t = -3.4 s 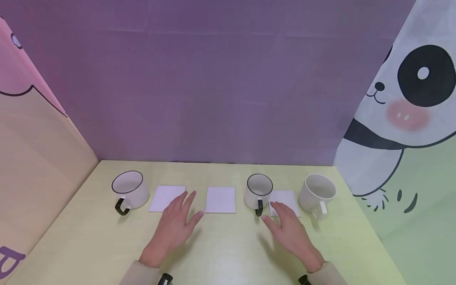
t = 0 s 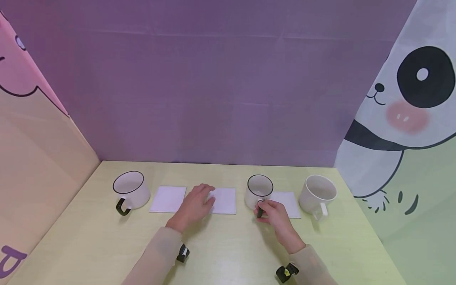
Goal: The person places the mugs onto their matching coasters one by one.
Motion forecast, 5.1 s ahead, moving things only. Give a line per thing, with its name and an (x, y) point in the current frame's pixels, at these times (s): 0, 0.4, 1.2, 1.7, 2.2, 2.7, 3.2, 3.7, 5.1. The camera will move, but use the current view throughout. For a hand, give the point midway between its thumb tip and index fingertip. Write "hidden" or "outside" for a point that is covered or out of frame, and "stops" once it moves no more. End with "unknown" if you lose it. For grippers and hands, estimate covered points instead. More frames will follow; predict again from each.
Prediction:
small white mug with black rim and handle: (259, 193) (259, 192) (259, 192) (259, 192) (259, 192) (259, 192) (258, 190) (257, 188) (250, 184)
right hand: (251, 204) (251, 203) (251, 203) (251, 203) (249, 203) (250, 203) (250, 202) (249, 200) (242, 196)

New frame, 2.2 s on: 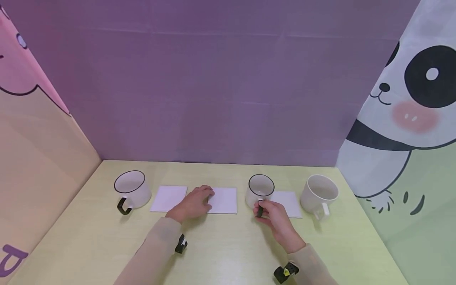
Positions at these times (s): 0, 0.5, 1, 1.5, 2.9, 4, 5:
small white mug with black rim and handle: (260, 192) (261, 192) (260, 190) (259, 188) (252, 184) (245, 183) (241, 183)
right hand: (250, 203) (251, 203) (251, 202) (250, 200) (243, 196) (238, 195) (233, 194)

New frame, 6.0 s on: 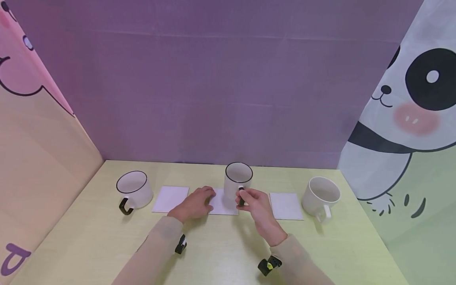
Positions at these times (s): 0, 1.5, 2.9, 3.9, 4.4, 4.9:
small white mug with black rim and handle: (238, 182) (233, 184) (228, 186) (227, 189) stops
right hand: (231, 192) (226, 191) (222, 194) (217, 201) stops

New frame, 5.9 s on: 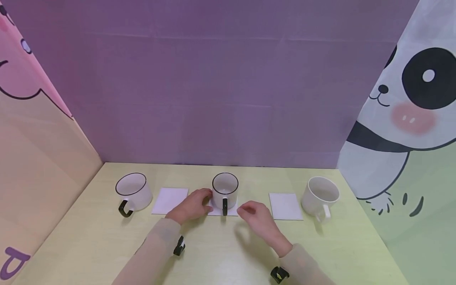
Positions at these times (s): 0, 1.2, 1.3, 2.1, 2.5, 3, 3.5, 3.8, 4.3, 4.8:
right hand: (231, 209) (252, 197) (254, 196) (266, 196) (275, 196) (284, 197) (293, 200) (298, 200) (307, 199) (317, 202)

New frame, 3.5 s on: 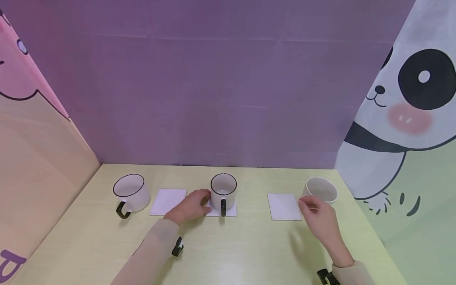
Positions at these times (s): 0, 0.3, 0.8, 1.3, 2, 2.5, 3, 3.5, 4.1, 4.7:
left hand: (206, 201) (206, 201) (206, 201) (206, 201) (206, 201) (206, 201) (206, 201) (207, 201) (202, 199) (198, 191)
right hand: (291, 200) (297, 200) (306, 200) (315, 202) (317, 208) (314, 210) stops

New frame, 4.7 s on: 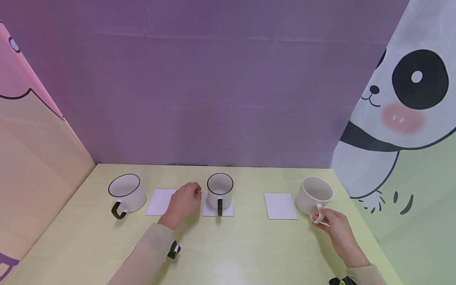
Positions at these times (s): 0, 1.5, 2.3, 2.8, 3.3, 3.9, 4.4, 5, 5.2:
left hand: (195, 191) (219, 181) (235, 183) (243, 185) (250, 188) (257, 194) (259, 196) (261, 199) (262, 200)

